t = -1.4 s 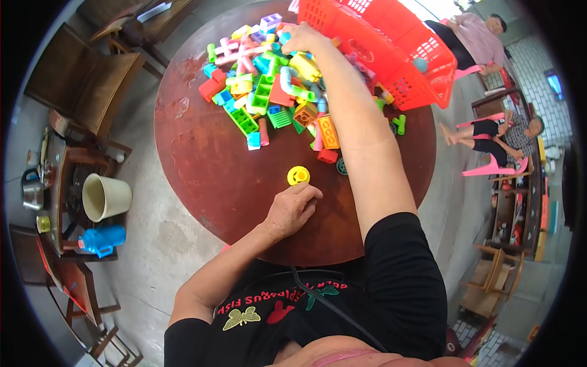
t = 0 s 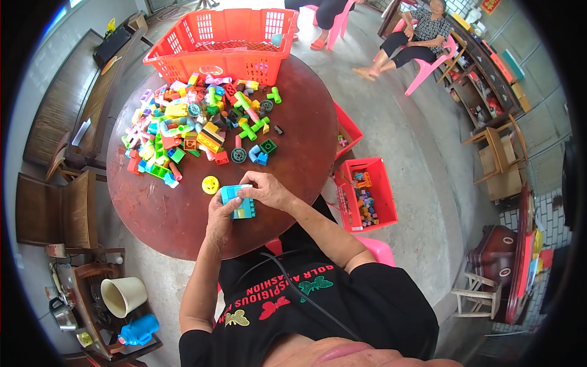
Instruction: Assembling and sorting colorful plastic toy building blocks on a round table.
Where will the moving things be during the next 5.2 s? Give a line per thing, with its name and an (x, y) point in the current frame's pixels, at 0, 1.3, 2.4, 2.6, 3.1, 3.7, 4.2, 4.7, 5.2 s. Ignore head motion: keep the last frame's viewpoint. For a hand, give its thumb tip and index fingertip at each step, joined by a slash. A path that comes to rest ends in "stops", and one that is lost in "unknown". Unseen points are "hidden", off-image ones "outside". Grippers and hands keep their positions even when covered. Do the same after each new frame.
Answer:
long teal building block: (234, 198) (288, 158) (254, 158) (267, 156) (295, 155) (304, 165) (309, 168) (304, 169) (321, 150)
small teal block cluster: (247, 208) (298, 171) (511, 135) (428, 108) (317, 156) (318, 177) (321, 182) (322, 169) (375, 188)
blue and yellow block piece: (237, 214) (291, 172) (258, 168) (269, 165) (298, 174) (304, 185) (303, 185) (299, 181) (319, 168)
left hand: (240, 199)/(237, 190) (293, 153)/(293, 152) (253, 150)/(258, 147) (266, 149)/(270, 145) (299, 163)/(291, 135) (306, 171)/(302, 154) (302, 159)/(310, 162) (307, 157)/(310, 156) (328, 154)/(326, 145)
right hand: (239, 192)/(243, 188) (295, 161)/(292, 159) (517, 133)/(511, 126) (441, 103)/(431, 106) (326, 151)/(318, 145) (321, 163)/(313, 165) (321, 169)/(317, 169) (325, 161)/(323, 158) (380, 184)/(376, 180)

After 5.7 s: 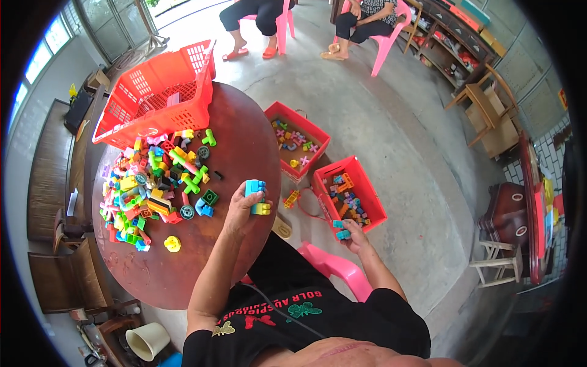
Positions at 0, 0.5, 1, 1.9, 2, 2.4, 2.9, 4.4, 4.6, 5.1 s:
long teal building block: (255, 190) (253, 202) (259, 201) (232, 218) (237, 229) (246, 239) (262, 249) (216, 238) (195, 235) (202, 227)
small teal block cluster: (341, 229) (357, 239) (370, 216) hidden hidden hidden hidden hidden hidden hidden
blue and yellow block piece: (261, 208) (262, 215) (271, 211) (248, 211) (252, 227) (266, 235) (285, 244) (235, 232) (208, 234) (213, 244)
left hand: (262, 193)/(260, 185) (254, 195)/(259, 195) (261, 196)/(263, 190) (230, 218)/(233, 204) (240, 231)/(237, 214) (246, 238)/(246, 222) (268, 246)/(263, 229) (213, 219)/(213, 215) (179, 212)/(195, 211) (192, 215)/(199, 215)
right hand: (345, 223)/(343, 223) (359, 234)/(356, 233) (376, 213)/(374, 211) (252, 214)/(244, 208) (244, 223)/(243, 216) (249, 229)/(252, 229) (265, 238)/(266, 237) (216, 232)/(220, 228) (206, 233)/(206, 230) (203, 241)/(206, 240)

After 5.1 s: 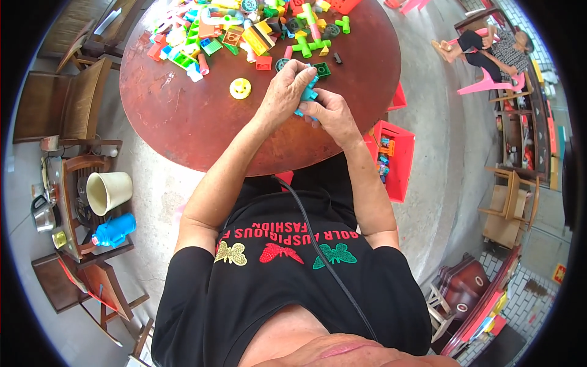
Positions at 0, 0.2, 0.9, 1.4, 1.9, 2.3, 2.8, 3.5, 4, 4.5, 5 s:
long teal building block: (309, 89) (310, 86) (279, 95) (315, 119) (380, 151) hidden hidden hidden hidden hidden hidden
blue and yellow block piece: (309, 114) (311, 115) (321, 125) (335, 120) (389, 157) (442, 170) hidden hidden hidden hidden hidden
green and pink pipe assembly: (314, 28) (314, 28) (314, 28) (314, 28) (314, 28) (314, 28) (314, 28) (314, 28) (314, 28) (308, 15) (257, 89)
left hand: (313, 68)/(309, 75) (310, 72)/(310, 83) (278, 63)/(288, 76) (324, 109)/(325, 105) (390, 154)/(389, 148) (450, 156)/(448, 141) (460, 95)/(454, 90) (251, 81)/(246, 60) (252, 90)/(244, 67) (255, 86)/(245, 65) (253, 78)/(253, 67)
right hand: (302, 104)/(301, 105) (305, 107)/(301, 108) (321, 122)/(315, 125) (329, 129)/(332, 120) (383, 163)/(380, 149) (439, 171)/(443, 161) (434, 179)/(443, 170) (312, 75)/(309, 50) (316, 25)/(326, 18) (316, 23)/(325, 20) (281, 85)/(281, 81)

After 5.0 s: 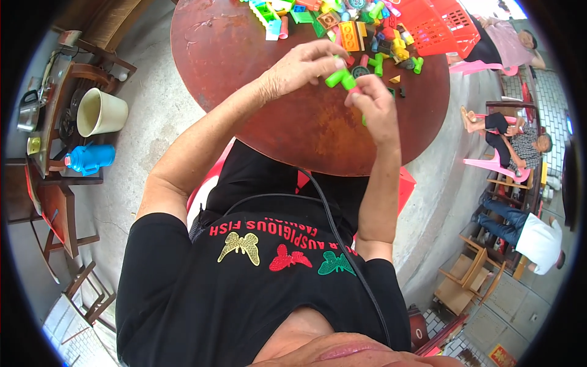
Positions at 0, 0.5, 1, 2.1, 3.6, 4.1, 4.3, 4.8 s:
green and pink pipe assembly: (349, 85) (344, 123) (355, 110) (346, 112) (414, 148) hidden hidden hidden
green T-shaped pipe piece: (377, 63) (377, 63) (377, 63) (377, 63) (377, 63) (377, 63) (372, 61) (382, 79)
left hand: (339, 71)/(338, 60) (306, 108)/(307, 103) (362, 110)/(355, 104) (354, 102)/(353, 102) (408, 162)/(412, 158) (354, 83)/(364, 74) (314, 76)/(326, 64) (306, 78)/(314, 61)
right hand: (356, 91)/(356, 87) (349, 125)/(357, 126) (349, 121)/(370, 83) (381, 119)/(388, 107) (416, 155)/(411, 151) (416, 75)/(416, 69) (372, 64)/(370, 56) (382, 85)/(385, 71)

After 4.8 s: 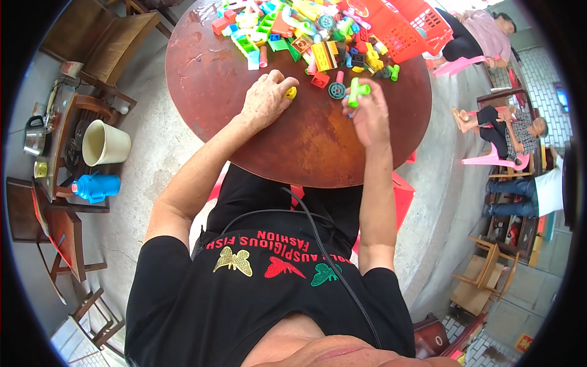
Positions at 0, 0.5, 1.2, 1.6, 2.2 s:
green T-shaped pipe piece: (357, 91) (332, 119) (365, 146) (362, 144) (371, 129)
curved blue and green pipe assembly: (293, 19) (313, 55) (343, 124) (345, 123) (340, 129)
left hand: (290, 100)/(296, 83) (286, 25)/(300, 15) (337, 119)/(343, 113) (342, 115)/(341, 109) (337, 108)/(334, 127)
right hand: (359, 96)/(360, 83) (326, 128)/(330, 103) (368, 125)/(359, 117) (358, 120)/(351, 119) (359, 128)/(359, 120)

